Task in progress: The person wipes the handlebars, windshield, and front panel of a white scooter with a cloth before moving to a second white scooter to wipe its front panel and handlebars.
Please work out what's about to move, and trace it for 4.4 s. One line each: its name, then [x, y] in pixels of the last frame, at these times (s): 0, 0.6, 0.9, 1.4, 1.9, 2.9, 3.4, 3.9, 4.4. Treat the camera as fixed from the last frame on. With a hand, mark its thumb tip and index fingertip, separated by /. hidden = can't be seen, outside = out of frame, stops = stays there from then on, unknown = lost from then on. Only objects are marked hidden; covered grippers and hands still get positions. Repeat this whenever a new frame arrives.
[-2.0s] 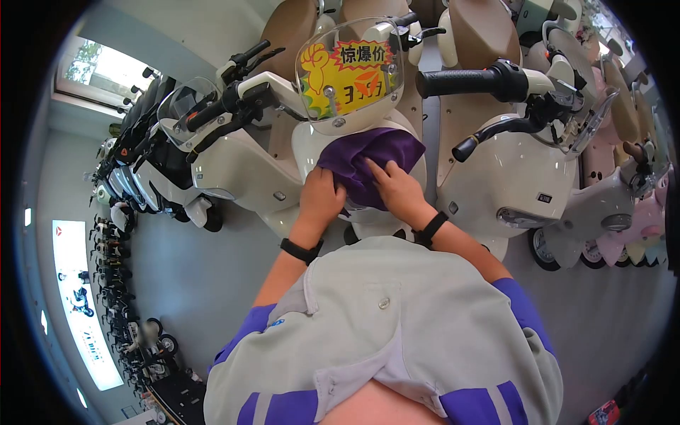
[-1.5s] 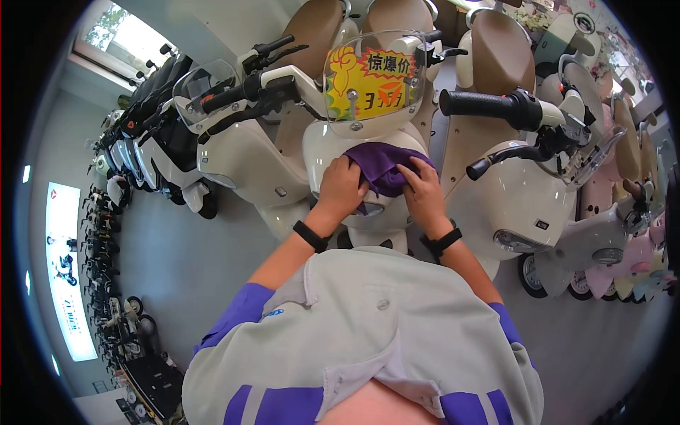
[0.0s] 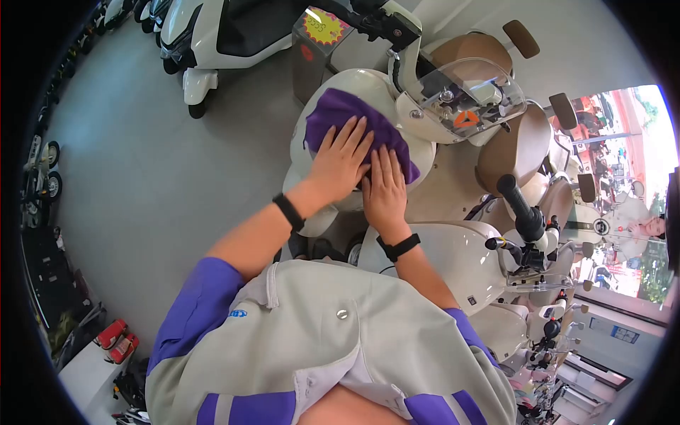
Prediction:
purple cleaning cloth: [359, 130] [364, 136] [374, 113] [345, 117] [347, 97] [369, 146] [412, 163] stops
left hand: [366, 166]/[370, 132] [361, 170]/[370, 143] [366, 118]/[378, 93] [333, 147]/[350, 117] [333, 94]/[340, 74] [357, 167]/[382, 138] [412, 188]/[433, 177] [416, 187]/[435, 179] [385, 172]/[405, 167]
right hand: [366, 180]/[376, 152] [357, 191]/[371, 160] [354, 152]/[377, 118] [335, 160]/[346, 138] [330, 98]/[349, 77] [366, 175]/[390, 158] [411, 179]/[431, 177] [408, 174]/[425, 169] [403, 177]/[419, 162]

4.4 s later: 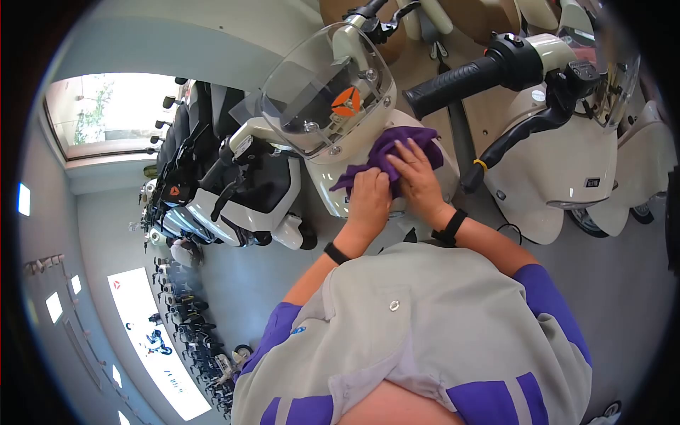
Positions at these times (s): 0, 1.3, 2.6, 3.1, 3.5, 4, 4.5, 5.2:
purple cleaning cloth: [391, 157] [332, 134] [314, 128] [230, 186] [216, 195] [204, 178] [337, 191] [374, 168]
left hand: [386, 192]/[386, 175] [326, 168]/[331, 138] [322, 158]/[323, 135] [234, 202]/[224, 188] [225, 210]/[210, 199] [209, 192]/[198, 176] [330, 214]/[329, 195] [380, 198]/[379, 171]
right hand: [403, 175]/[390, 155] [344, 159]/[347, 121] [346, 146]/[347, 115] [256, 188]/[235, 183] [240, 204]/[222, 198] [224, 177]/[204, 172] [350, 208]/[340, 195] [400, 186]/[396, 162]

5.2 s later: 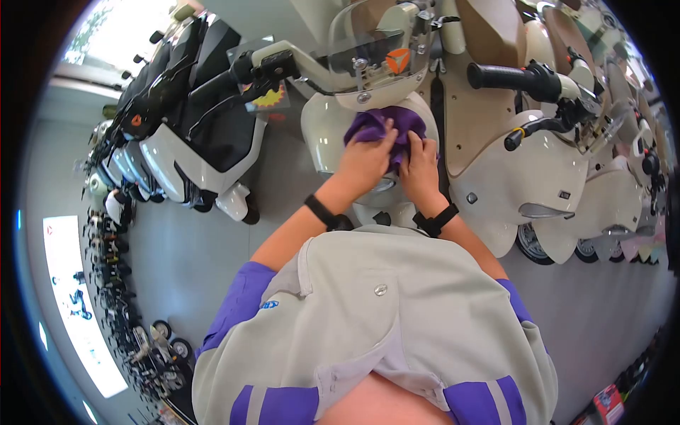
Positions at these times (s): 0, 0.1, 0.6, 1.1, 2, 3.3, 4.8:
purple cleaning cloth: [387, 131] [366, 136] [330, 138] [237, 167] [153, 152] [139, 151] [145, 166]
left hand: [384, 160]/[391, 135] [354, 156]/[355, 128] [333, 164]/[334, 137] [227, 176]/[229, 167] [160, 160]/[152, 153] [144, 156]/[139, 150] [150, 171]/[147, 166]
right hand: [405, 155]/[410, 131] [383, 154]/[377, 134] [347, 155]/[342, 135] [242, 159]/[242, 152] [158, 150]/[152, 148] [144, 158]/[138, 153] [147, 171]/[142, 167]

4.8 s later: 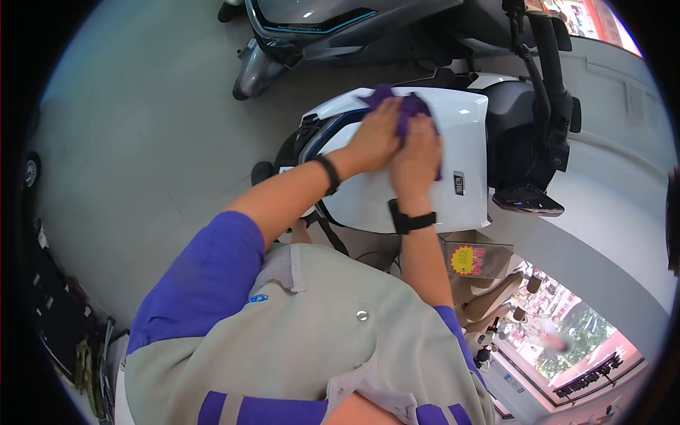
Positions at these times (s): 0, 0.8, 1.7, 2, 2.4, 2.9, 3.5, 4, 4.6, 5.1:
purple cleaning cloth: [406, 115] [348, 133] [425, 153] [453, 195] [460, 213] [531, 215] [445, 203] [464, 176] [351, 159] [345, 139]
left hand: [395, 138]/[398, 104] [346, 151]/[343, 123] [402, 172]/[418, 142] [427, 212]/[454, 190] [443, 213]/[457, 210] [516, 214]/[532, 216] [423, 210]/[441, 200] [437, 196]/[459, 173] [340, 181]/[346, 150] [335, 158]/[338, 126]
right hand: [402, 142]/[413, 117] [340, 151]/[342, 130] [421, 180]/[428, 160] [442, 223]/[454, 212] [455, 232]/[461, 229] [525, 219]/[540, 218] [443, 219]/[456, 209] [456, 199]/[469, 185] [363, 181]/[362, 165] [344, 159]/[349, 135]

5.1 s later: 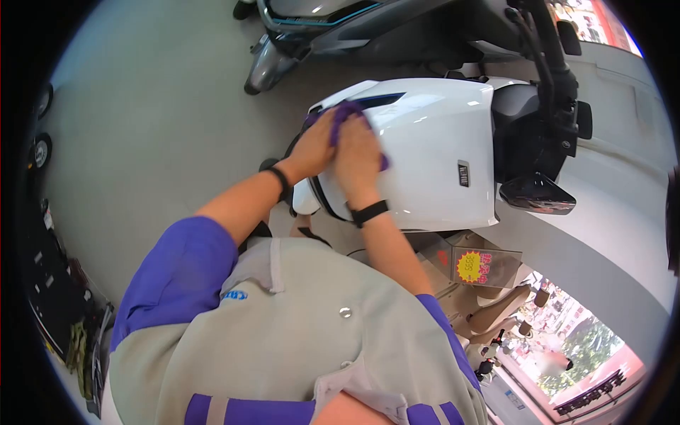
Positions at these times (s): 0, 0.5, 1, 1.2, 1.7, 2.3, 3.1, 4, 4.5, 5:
purple cleaning cloth: [346, 125] [443, 91] [397, 131] [469, 159] [469, 203] [461, 219] [410, 212] [399, 225] [384, 219] [422, 207]
left hand: [336, 145]/[340, 112] [428, 100]/[435, 81] [381, 152]/[398, 126] [445, 176]/[477, 160] [451, 213]/[472, 207] [449, 229]/[465, 232] [395, 214]/[408, 221] [382, 224]/[397, 231] [370, 226]/[382, 236] [409, 188]/[424, 210]
right hand: [344, 144]/[350, 121] [437, 93]/[445, 82] [395, 152]/[399, 131] [456, 190]/[473, 174] [458, 224]/[472, 221] [448, 222]/[462, 230] [385, 216]/[403, 227] [381, 236]/[395, 237] [359, 219]/[374, 226] [397, 201]/[415, 220]

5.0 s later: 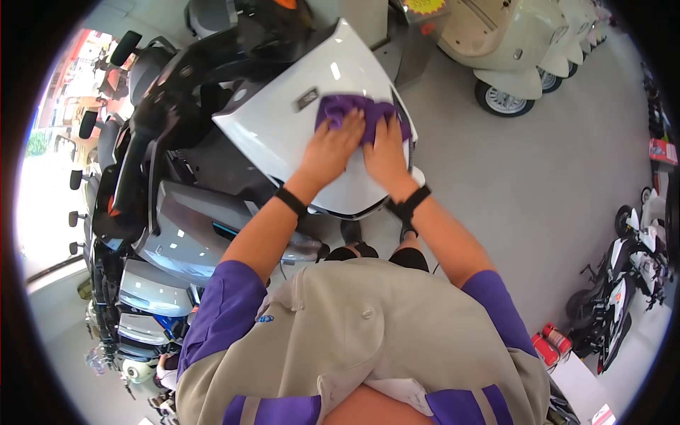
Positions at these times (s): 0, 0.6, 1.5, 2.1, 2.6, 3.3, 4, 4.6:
purple cleaning cloth: [361, 118] [305, 150] [130, 127] outside outside [96, 149] [288, 125] [303, 121]
left hand: [345, 144]/[361, 120] [295, 182]/[304, 162] [142, 163]/[131, 144] [250, 28]/[249, 1] [258, 18]/outside [114, 188]/[105, 183] [271, 160]/[275, 134] [293, 150]/[296, 123]
right hand: [366, 143]/[380, 115] [335, 153]/[319, 132] [176, 111]/[132, 99] outside [274, 3]/outside [128, 111]/[108, 114] [328, 133]/[312, 118] [318, 138]/[314, 115]

